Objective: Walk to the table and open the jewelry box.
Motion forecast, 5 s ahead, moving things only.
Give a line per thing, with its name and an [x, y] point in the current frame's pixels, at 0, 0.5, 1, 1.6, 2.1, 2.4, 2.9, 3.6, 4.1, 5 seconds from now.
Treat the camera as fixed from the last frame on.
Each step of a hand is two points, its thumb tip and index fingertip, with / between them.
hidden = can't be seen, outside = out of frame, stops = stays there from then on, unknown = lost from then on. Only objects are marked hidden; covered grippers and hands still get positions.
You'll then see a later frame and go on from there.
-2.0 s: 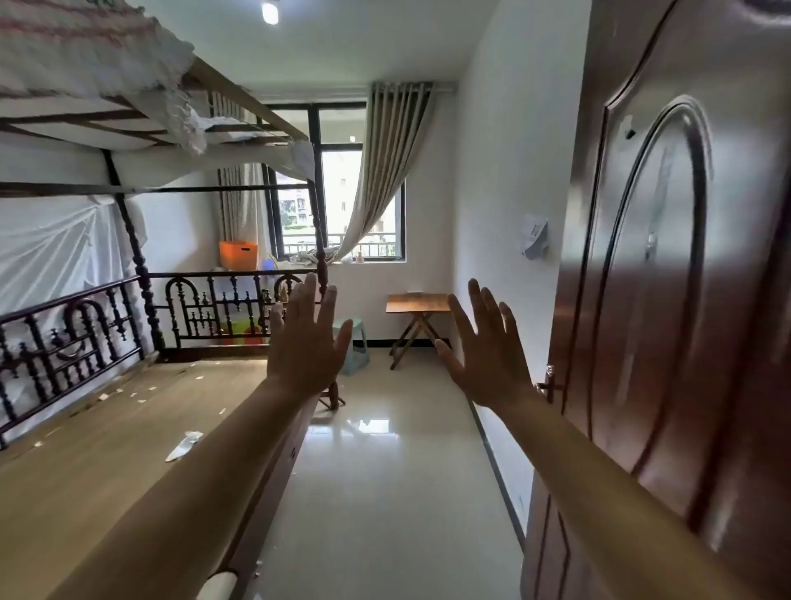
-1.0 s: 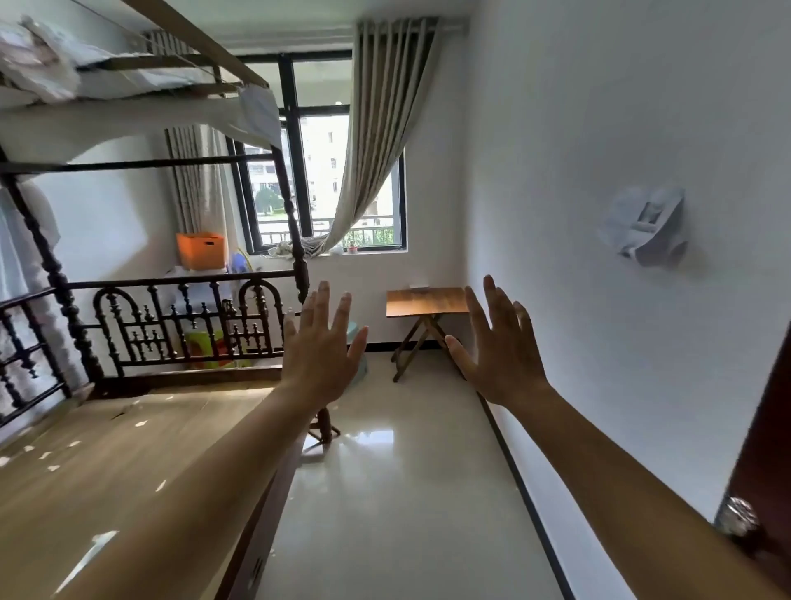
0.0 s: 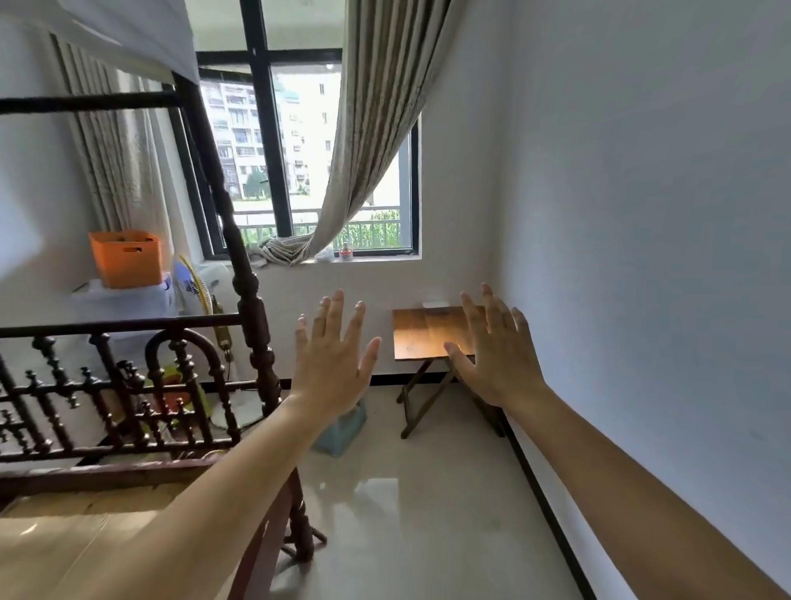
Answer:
clear jewelry box with white lid: [436, 307] [436, 307] [436, 307] [436, 307] [436, 307] [436, 307] [436, 307] [435, 304] [436, 311] [423, 319]
left hand: [376, 340]/[358, 304] [372, 262]/[361, 248] [356, 239]/[349, 230] [395, 232]/[393, 226] [423, 253]/[424, 250] [432, 289]/[436, 288] [437, 318]/[444, 315] [425, 311]/[431, 304] [424, 314]/[430, 309] [414, 309]/[421, 308]
right hand: [449, 343]/[466, 296] [415, 264]/[426, 242] [387, 248]/[395, 232] [416, 242]/[425, 232] [442, 257]/[454, 252] [446, 294]/[460, 293] [442, 325]/[456, 324] [419, 327]/[431, 328] [420, 327]/[432, 329] [415, 320]/[425, 310]

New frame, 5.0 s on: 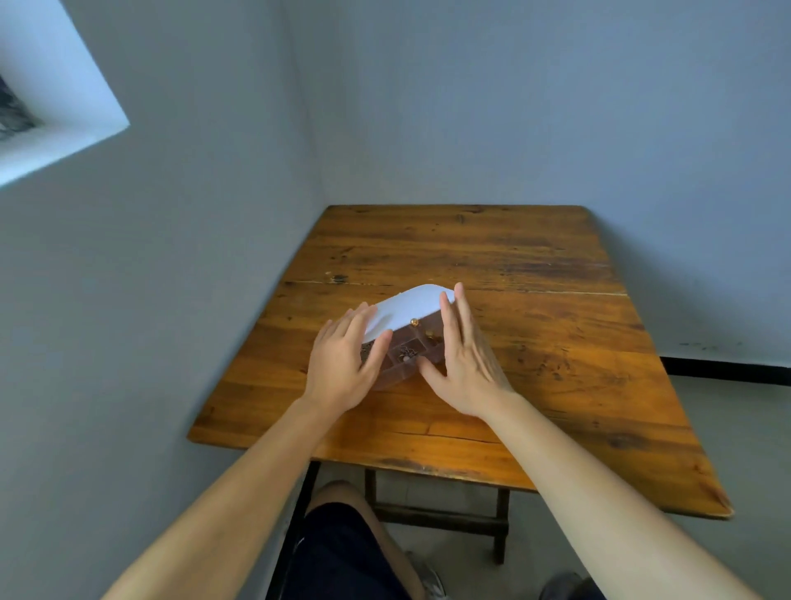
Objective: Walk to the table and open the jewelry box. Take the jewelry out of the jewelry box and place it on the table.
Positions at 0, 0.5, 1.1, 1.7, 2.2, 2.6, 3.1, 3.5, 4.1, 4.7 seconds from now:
clear jewelry box with white lid: [407, 334] [383, 330] [384, 314] [373, 328] [366, 324] stops
silver link chain: hidden [372, 332] [372, 332] [372, 332] [372, 332] [372, 336] [373, 341] [377, 324] [508, 321] [543, 415]
gold chain with red pendant: hidden hidden hidden [405, 338] [405, 338] [403, 345] [406, 351] [420, 323] [552, 300] [581, 406]
left hand: [386, 332]/[375, 309] [367, 328]/[332, 283] [343, 276]/[293, 256] [345, 314]/[323, 296] [394, 362]/[384, 342] [393, 362]/[386, 353] [394, 362]/[384, 359] [383, 341]/[381, 339] [487, 311]/[485, 313] [511, 389]/[505, 368]
right hand: [418, 357]/[447, 292] [390, 307]/[423, 241] [403, 313]/[428, 278] [417, 328]/[418, 300] [415, 357]/[405, 321] [402, 364]/[395, 339] [398, 361]/[401, 350] [412, 322]/[415, 321] [556, 288]/[552, 288] [582, 381]/[579, 366]

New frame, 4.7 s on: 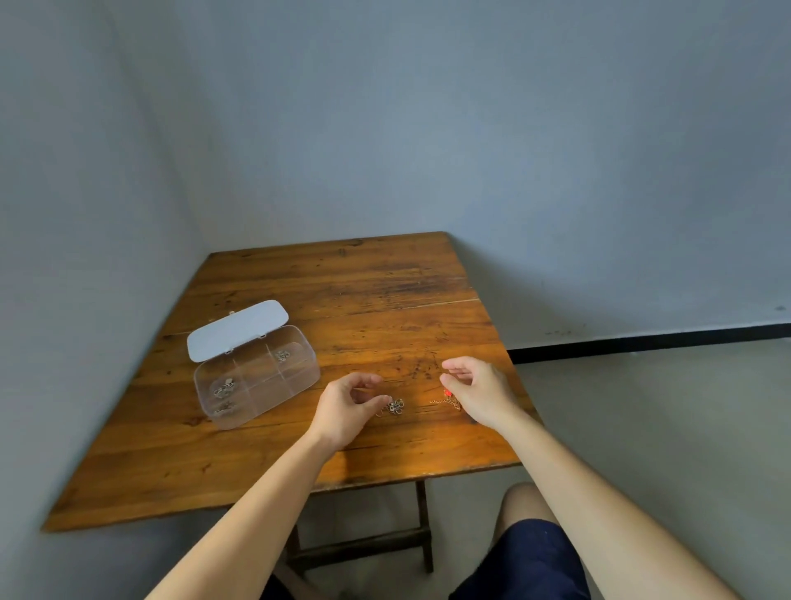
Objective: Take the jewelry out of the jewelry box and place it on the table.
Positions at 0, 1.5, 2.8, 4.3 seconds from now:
silver necklace with charm: hidden [233, 398] [255, 320] [382, 373]
small silver chain: [282, 355] [285, 359] [320, 298] [455, 367]
left hand: [387, 394]/[382, 377] [241, 389]/[236, 365] [256, 297]/[254, 284] [294, 360]/[289, 343]
right hand: [444, 375]/[442, 363] [282, 368]/[271, 354] [321, 270]/[325, 270] [356, 346]/[355, 332]

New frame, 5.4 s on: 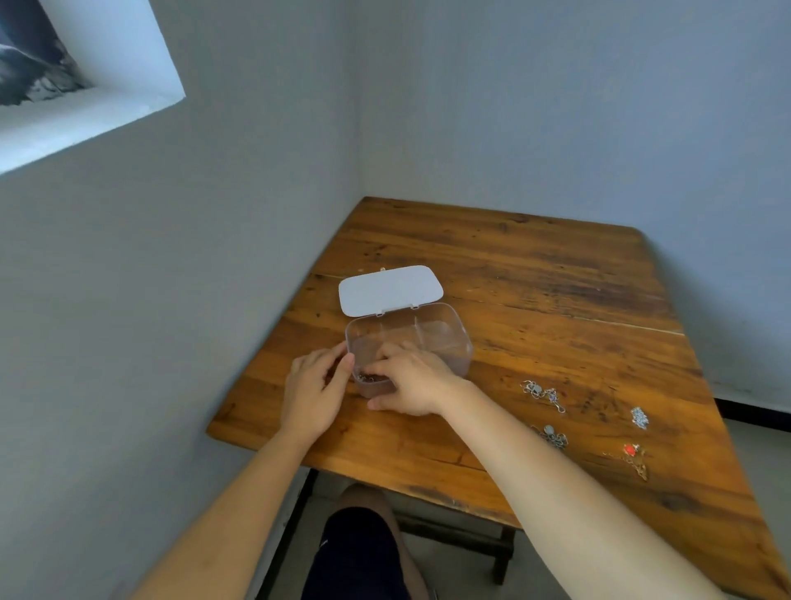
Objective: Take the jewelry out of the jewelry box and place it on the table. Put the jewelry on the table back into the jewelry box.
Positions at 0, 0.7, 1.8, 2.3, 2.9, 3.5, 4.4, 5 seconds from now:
silver link chain: [555, 438] [555, 438] [555, 438] [555, 438] [557, 441] [558, 442] [531, 443] [533, 444]
gold chain with red pendant: [634, 456] [634, 456] [634, 456] [634, 456] [632, 455] [623, 458] [609, 458] [607, 465]
thin necklace with white pendant: [371, 376] [387, 374] [615, 394] stops
left hand: [348, 353]/[348, 342] [349, 354]/[349, 343] [572, 412]/[539, 368] [576, 429]/[546, 379] [569, 454]/[555, 422] [559, 446]/[555, 439] [512, 434]/[512, 430] [511, 435]/[512, 430]
right hand: [367, 400]/[359, 364] [366, 396]/[372, 376] [593, 386]/[601, 371] [636, 398]/[641, 378] [625, 456]/[637, 437] [616, 450]/[621, 442] [608, 451]/[613, 449] [597, 464]/[600, 454]

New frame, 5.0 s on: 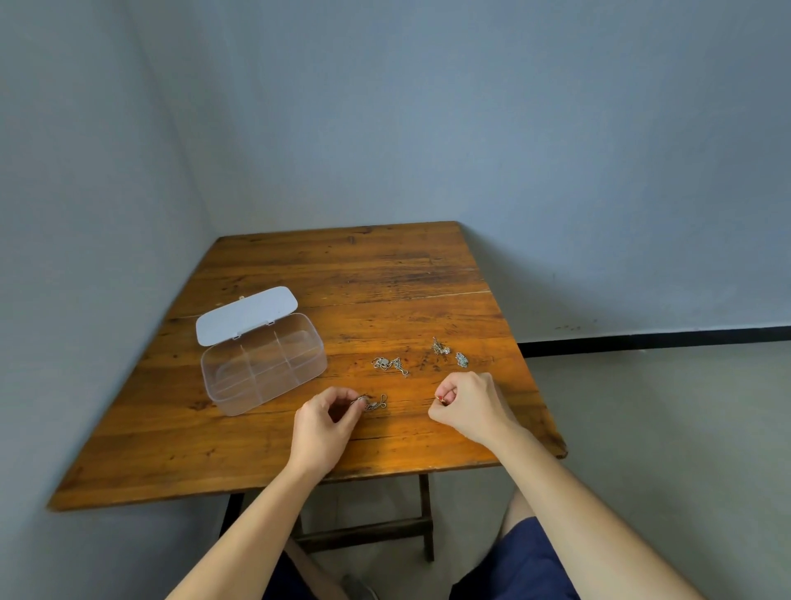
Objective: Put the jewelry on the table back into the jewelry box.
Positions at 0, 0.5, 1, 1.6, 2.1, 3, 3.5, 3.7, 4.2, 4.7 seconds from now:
silver link chain: [373, 402] [292, 350] [262, 323] [274, 377] stops
gold chain with red pendant: [439, 401] [364, 371] [301, 321] [320, 365] [322, 377] [311, 375] stops
silver necklace with charm: [391, 365] [391, 365] [391, 365] [391, 365] [391, 365] [391, 365] [391, 365] [395, 367] [396, 371] [278, 319]
small silver chain: [461, 360] [461, 360] [461, 360] [461, 360] [461, 360] [461, 360] [462, 357] [458, 358] [449, 363] [348, 314]
left hand: [361, 402]/[361, 398] [289, 328]/[286, 330] [252, 297]/[248, 295] [266, 355]/[264, 351] [274, 366]/[275, 360] [319, 338]/[315, 329] [412, 367]/[380, 346] [402, 366]/[387, 355] [381, 366]/[384, 365] [269, 302]/[273, 306]
right hand: [434, 404]/[437, 396] [358, 336]/[357, 332] [296, 275]/[295, 273] [319, 335]/[314, 320] [316, 376]/[325, 345] [388, 336]/[389, 322] [459, 359]/[472, 349] [458, 363]/[461, 359] [453, 365]/[455, 365] [352, 311]/[352, 313]

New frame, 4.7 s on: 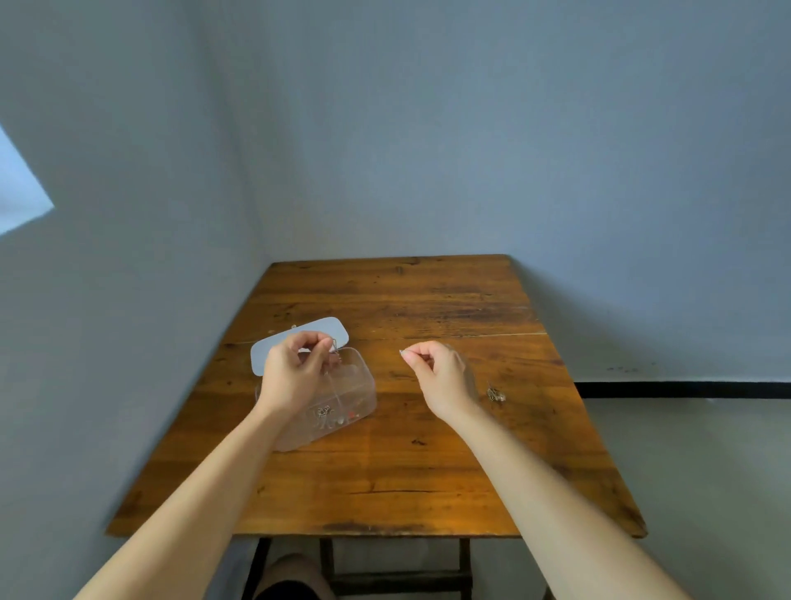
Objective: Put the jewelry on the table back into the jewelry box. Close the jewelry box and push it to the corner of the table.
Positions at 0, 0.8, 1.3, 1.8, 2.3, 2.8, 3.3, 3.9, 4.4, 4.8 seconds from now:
clear jewelry box with white lid: [321, 390] [321, 390] [321, 390] [321, 390] [321, 390] [321, 390] [321, 390] [309, 385] [307, 380] [311, 393]
silver necklace with charm: [332, 355] [320, 383] [314, 387] stops
small silver chain: [402, 354] [349, 374] stops
thin necklace with white pendant: [496, 395] [496, 395] [496, 395] [485, 384] [482, 328] [486, 334] stops
left hand: [327, 339]/[330, 344] [324, 355]/[318, 347] [441, 382]/[433, 355] [440, 388]/[424, 363] [440, 385]/[425, 361] [441, 387]/[426, 364] [353, 345]/[345, 329] [272, 338]/[254, 336] [275, 314]/[239, 296] [274, 364]/[250, 332]
right hand: [407, 351]/[406, 353] [372, 357]/[371, 343] [490, 389]/[502, 369] [490, 375]/[488, 379] [491, 289]/[490, 288] [491, 335]/[502, 325] [425, 356]/[433, 338] [310, 384]/[350, 338] [308, 384]/[353, 333] [344, 344]/[353, 302]

